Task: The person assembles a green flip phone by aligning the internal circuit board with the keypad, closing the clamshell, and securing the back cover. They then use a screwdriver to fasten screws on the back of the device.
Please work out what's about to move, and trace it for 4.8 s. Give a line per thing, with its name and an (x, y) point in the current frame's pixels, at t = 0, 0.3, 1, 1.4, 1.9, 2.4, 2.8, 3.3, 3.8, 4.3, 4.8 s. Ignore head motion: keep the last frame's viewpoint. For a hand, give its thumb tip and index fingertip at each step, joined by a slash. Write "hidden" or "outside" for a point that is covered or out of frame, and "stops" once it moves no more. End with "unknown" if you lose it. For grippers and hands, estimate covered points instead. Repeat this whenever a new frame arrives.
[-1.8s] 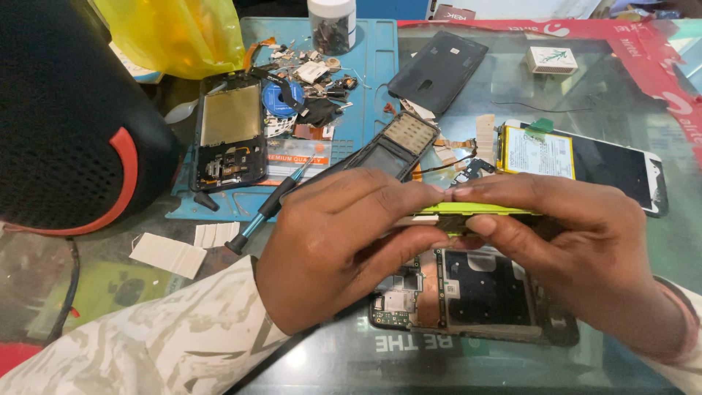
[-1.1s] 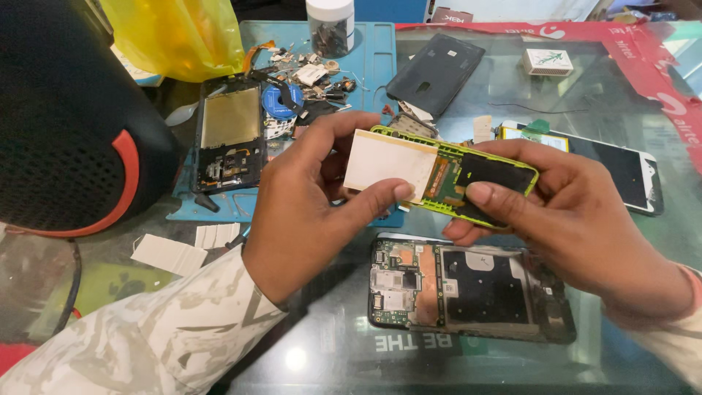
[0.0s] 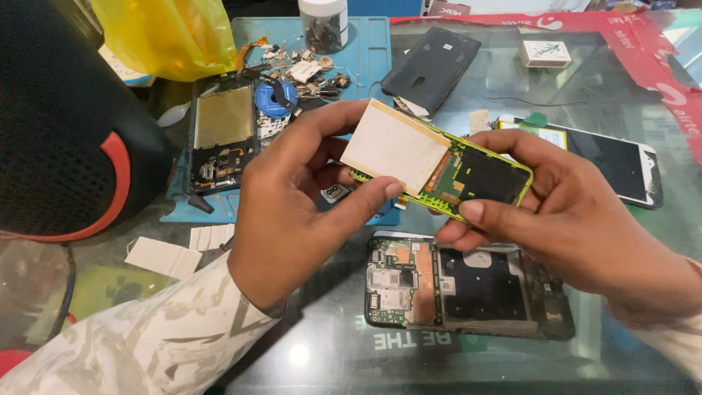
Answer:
lime green phone body with circuit board and screen: (444, 173) (436, 162) (420, 183) (416, 197) (431, 185) (437, 181) (438, 178) (442, 180) (440, 175) (474, 166) (538, 97)
black phone front cover with keypad: (391, 141) (391, 141) (391, 141) (391, 141) (391, 141) (391, 141) (391, 141) (391, 141) (391, 141) (391, 141) (381, 156)
left hand: (390, 188)/(367, 110) (385, 181)/(361, 102) (418, 224)/(410, 178) (418, 240)/(416, 199) (394, 218)/(394, 114) (389, 213)/(384, 119) (388, 201)/(385, 149) (392, 196)/(396, 166) (388, 178)/(401, 171) (384, 177)/(400, 179) (385, 210)/(359, 146)
right hand: (478, 203)/(464, 151) (478, 186)/(448, 146) (490, 166)/(427, 164) (513, 156)/(428, 173) (517, 144)/(445, 160) (490, 162)/(454, 157) (492, 161)/(453, 151) (482, 182)/(469, 146) (486, 178)/(470, 128) (516, 205)/(501, 88) (571, 130)/(550, 50)

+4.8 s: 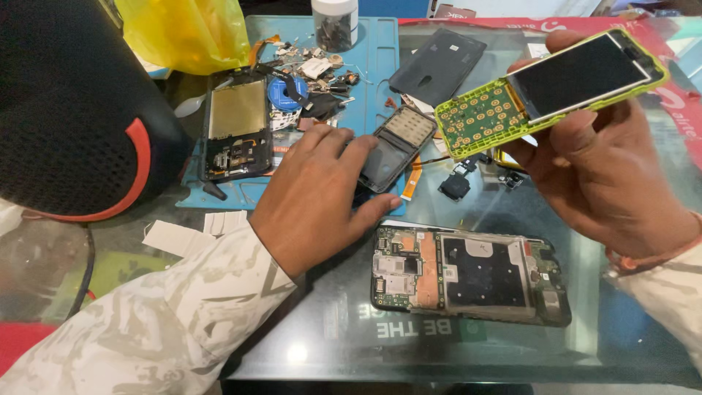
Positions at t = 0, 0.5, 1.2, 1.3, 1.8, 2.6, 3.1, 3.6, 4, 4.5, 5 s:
lime green phone body with circuit board and screen: (545, 94) (524, 113) (523, 125) (516, 131) (484, 159) (479, 168) (471, 178) (489, 179) (495, 166) (482, 160) (489, 176)
black phone front cover with keypad: (393, 148) (385, 134) (374, 156) (383, 163) (396, 170) (400, 178) (432, 176) (476, 165) (483, 152) (490, 143) (488, 161)
left hand: (394, 203)/(370, 141) (378, 172)/(359, 128) (367, 134)/(326, 85) (369, 138)/(335, 86) (380, 136)/(350, 91) (401, 152)/(363, 102) (455, 160)/(415, 98) (484, 185)/(455, 168) (472, 191)/(478, 141) (442, 183)/(455, 138) (456, 201)/(438, 132)
right hand: (577, 125)/(557, 50) (553, 141)/(534, 63) (552, 124)/(514, 77) (544, 137)/(501, 83) (508, 159)/(465, 115) (501, 179)/(456, 127) (478, 199)/(449, 135) (481, 206)/(460, 123) (486, 183)/(517, 59) (515, 177)/(535, 127) (528, 208)/(503, 151)

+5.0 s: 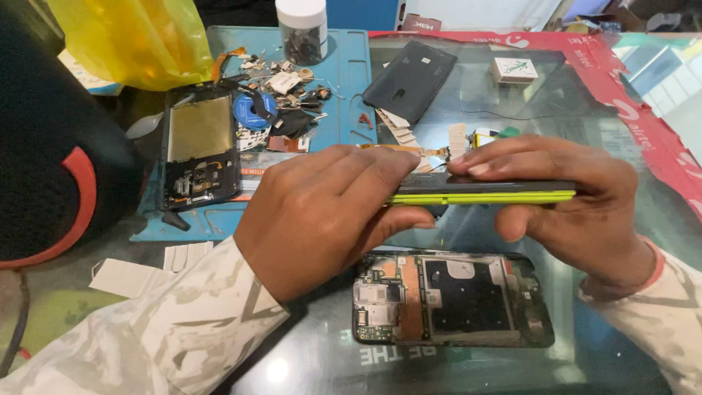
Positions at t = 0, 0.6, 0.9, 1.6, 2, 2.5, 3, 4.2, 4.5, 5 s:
lime green phone body with circuit board and screen: (466, 197) (456, 205) (449, 207) (162, 349) (312, 261) (412, 254) (407, 253) (405, 229) (428, 193) (428, 238)
black phone front cover with keypad: (466, 185) (456, 194) (450, 197) (149, 339) (313, 252) (413, 240) (410, 239) (411, 221) (433, 205) (427, 258)
left hand: (435, 224)/(414, 154) (415, 231)/(392, 195) (415, 232)/(400, 180) (182, 345)/(159, 309) (283, 294)/(244, 254) (412, 281)/(370, 216) (411, 266)/(381, 217) (395, 247)/(385, 197) (421, 238)/(414, 169) (387, 254)/(386, 211)
right hand: (506, 230)/(479, 170) (491, 236)/(471, 177) (497, 245)/(465, 175) (178, 379)/(122, 329) (342, 293)/(319, 235) (441, 291)/(430, 230) (436, 284)/(421, 218) (459, 254)/(421, 174) (465, 209)/(456, 171) (450, 290)/(436, 214)

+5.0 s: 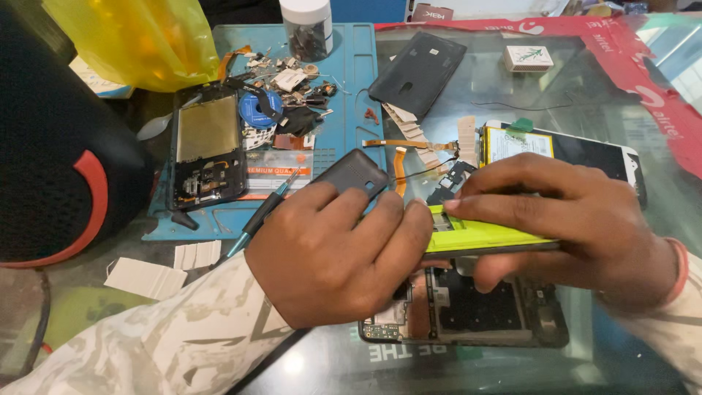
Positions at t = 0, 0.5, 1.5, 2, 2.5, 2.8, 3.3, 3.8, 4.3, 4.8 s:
lime green phone body with circuit board and screen: (455, 233) (452, 244) (456, 228) (458, 245) (467, 213) (468, 211) (474, 196) (459, 182) (453, 187) (475, 184)
black phone front cover with keypad: (455, 253) (453, 268) (459, 252) (460, 271) (469, 240) (471, 239) (476, 232) (463, 202) (452, 177) (474, 172)
left hand: (413, 250)/(413, 205) (446, 293)/(400, 231) (452, 263)/(428, 200) (453, 281)/(437, 216) (433, 284)/(412, 189) (435, 278)/(415, 207) (435, 266)/(426, 182) (421, 238)/(427, 184) (397, 198)/(400, 157) (418, 215)/(411, 147)
right hand: (479, 285)/(462, 208) (494, 293)/(482, 222) (478, 289)/(454, 206) (476, 292)/(459, 216) (528, 264)/(507, 181) (513, 261)/(498, 183) (532, 259)/(502, 133) (484, 220)/(500, 124) (483, 222)/(490, 166) (517, 210)/(519, 159)

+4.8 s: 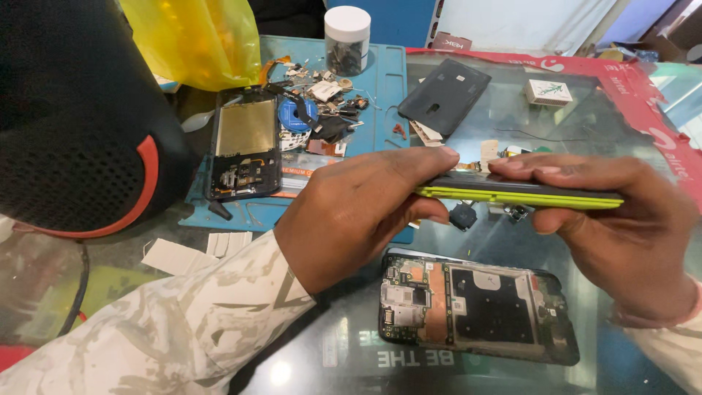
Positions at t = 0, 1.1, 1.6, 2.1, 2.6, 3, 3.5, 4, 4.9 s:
lime green phone body with circuit board and screen: (507, 196) (479, 226) (478, 251) (474, 247) (486, 273) (481, 264) (479, 208) (470, 212) (469, 248)
black phone front cover with keypad: (507, 185) (483, 210) (482, 240) (478, 233) (493, 265) (489, 256) (480, 244) (470, 232) (473, 267)
left hand: (449, 220)/(453, 156) (444, 239)/(454, 192) (457, 263)/(461, 197) (471, 263)/(456, 209) (462, 278)/(448, 244) (468, 282)/(443, 252) (462, 258)/(460, 175) (447, 242)/(444, 191) (472, 276)/(451, 211)
right hand: (543, 225)/(549, 177) (514, 264)/(511, 190) (488, 282)/(488, 215) (492, 289)/(493, 212) (469, 278)/(497, 239) (473, 268)/(498, 234) (579, 153)/(520, 144) (530, 277)/(491, 194) (484, 288)/(469, 223)

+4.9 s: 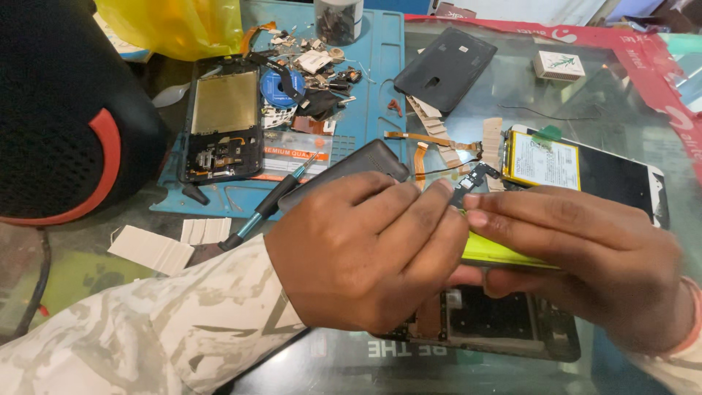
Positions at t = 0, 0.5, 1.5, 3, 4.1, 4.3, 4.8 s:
lime green phone body with circuit board and screen: (474, 244) (473, 226) (472, 224) (485, 231) (488, 223) (481, 222) (478, 221)
black phone front cover with keypad: (477, 264) (479, 253) (476, 247) hidden hidden hidden hidden
left hand: (477, 276)/(457, 203) (473, 271)/(453, 193) (462, 295)/(451, 213) (471, 291)/(458, 213) (471, 280)/(461, 223) (469, 273)/(454, 217) (475, 284)/(455, 224)
right hand: (485, 285)/(473, 215) (493, 271)/(492, 202) (504, 253)/(494, 197) (508, 248)/(494, 212) (524, 215)/(492, 212) (516, 241)/(483, 216) (504, 237)/(482, 210)

